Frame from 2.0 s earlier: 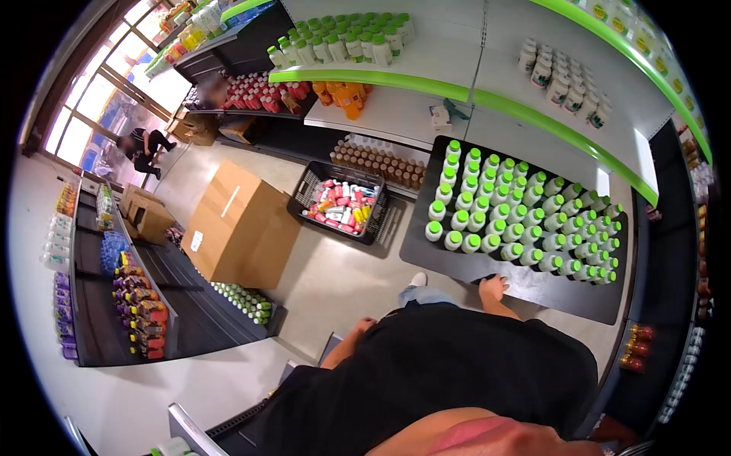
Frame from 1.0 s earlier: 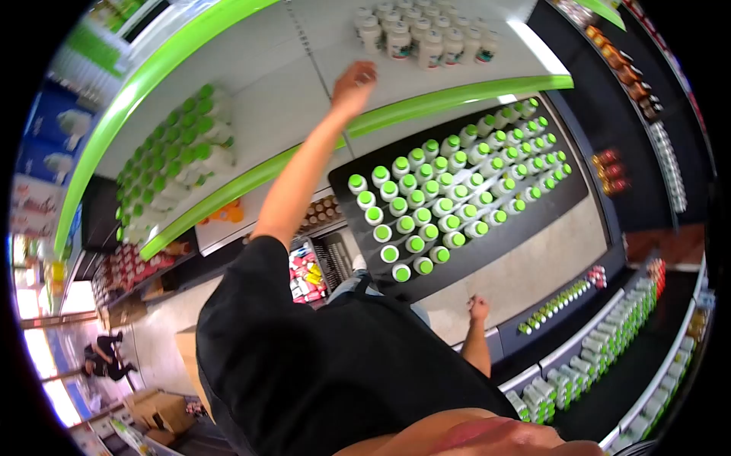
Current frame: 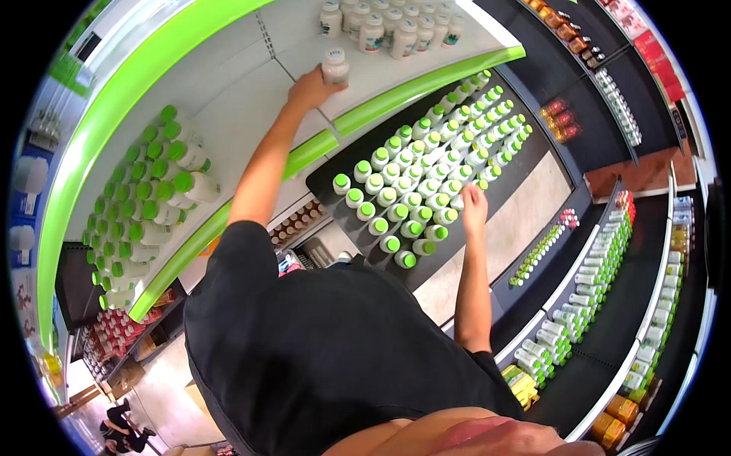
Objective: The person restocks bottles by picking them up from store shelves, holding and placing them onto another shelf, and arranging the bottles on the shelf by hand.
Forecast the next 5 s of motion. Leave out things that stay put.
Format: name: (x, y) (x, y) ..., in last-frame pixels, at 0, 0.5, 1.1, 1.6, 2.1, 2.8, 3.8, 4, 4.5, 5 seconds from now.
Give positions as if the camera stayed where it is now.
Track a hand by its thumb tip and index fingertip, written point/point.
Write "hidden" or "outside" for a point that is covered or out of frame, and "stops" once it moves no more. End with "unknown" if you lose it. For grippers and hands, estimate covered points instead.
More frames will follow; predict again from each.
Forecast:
small white bottle with white cap: (335, 68) (327, 98) (436, 288) (538, 347) (547, 337) (594, 270) (620, 196) (626, 188) (634, 184) (638, 168)
left hand: (346, 87)/(327, 69) (323, 114)/(314, 94) (438, 302)/(441, 277) (544, 346)/(548, 342) (549, 346)/(557, 337) (595, 273)/(603, 266) (622, 200)/(623, 193) (627, 189)/(630, 185) (635, 181)/(638, 182) (640, 165)/(643, 163)
right hand: (463, 193)/(462, 192) (313, 109)/(334, 89) (449, 278)/(438, 280) (542, 347)/(535, 339) (552, 332)/(546, 324) (593, 270)/(586, 264) (621, 194)/(615, 191) (625, 188)/(620, 187) (633, 187)/(629, 186) (638, 166)/(638, 170)

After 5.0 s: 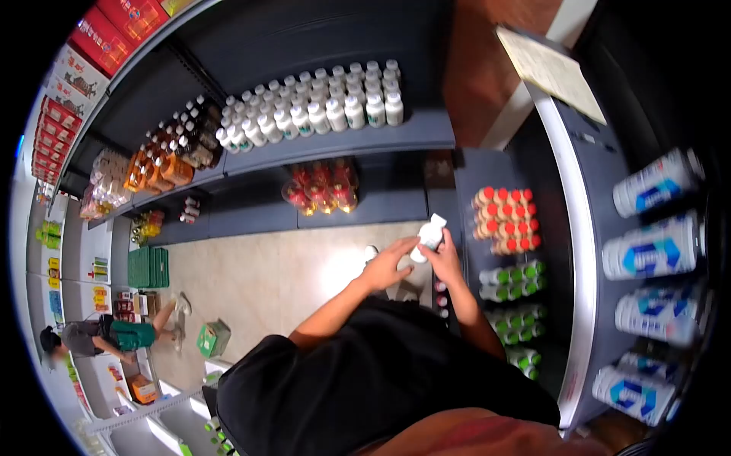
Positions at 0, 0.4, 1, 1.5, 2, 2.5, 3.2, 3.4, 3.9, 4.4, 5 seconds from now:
small white bottle with white cap: (428, 237) (410, 143) (418, 90) (410, 77) (412, 80) (409, 73) hidden hidden hidden hidden hidden
left hand: (411, 268)/(420, 239) (393, 172)/(399, 146) (423, 100)/(415, 96) (425, 82)/(415, 80) (423, 83)/(417, 81) (399, 125)/(409, 124) (313, 282)/(313, 279) (334, 330)/(338, 329) (368, 344)/(371, 343) (307, 388)/(305, 388) (382, 401)/(383, 397)
right hand: (421, 247)/(436, 229) (401, 153)/(414, 140) (414, 96)/(426, 85) (411, 85)/(419, 75) (413, 93)/(412, 90) (416, 92)/(416, 89) (156, 73)/(141, 62) (113, 126)/(98, 141) (69, 254)/(58, 267) (69, 330)/(66, 344) unknown

